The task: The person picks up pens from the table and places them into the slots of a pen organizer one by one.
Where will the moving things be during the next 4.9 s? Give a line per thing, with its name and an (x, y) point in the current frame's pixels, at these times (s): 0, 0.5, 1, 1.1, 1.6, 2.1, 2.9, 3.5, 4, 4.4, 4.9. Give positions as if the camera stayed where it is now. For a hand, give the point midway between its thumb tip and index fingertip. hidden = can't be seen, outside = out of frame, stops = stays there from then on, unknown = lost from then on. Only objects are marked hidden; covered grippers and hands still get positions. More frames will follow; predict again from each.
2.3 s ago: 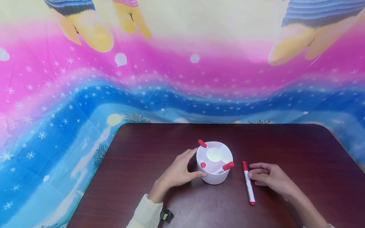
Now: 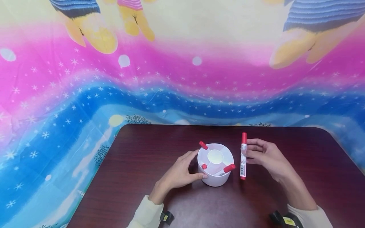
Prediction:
white marker with red cap: (244, 156) (243, 148) (240, 142) (240, 143) (237, 143) (235, 145) (232, 148) (230, 149) (225, 155) stops
right hand: (245, 147) (246, 139) (244, 136) (243, 136) (240, 138) (238, 141) (236, 142) (233, 142) (233, 143) (237, 141) (239, 139)

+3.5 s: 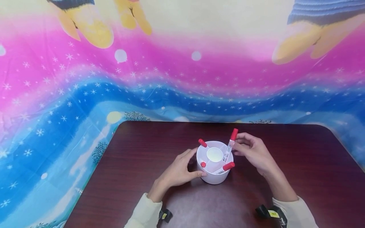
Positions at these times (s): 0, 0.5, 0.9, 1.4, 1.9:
white marker with red cap: (230, 147) (224, 153) stops
right hand: (233, 140) (233, 141) (237, 139) (239, 137) (240, 137)

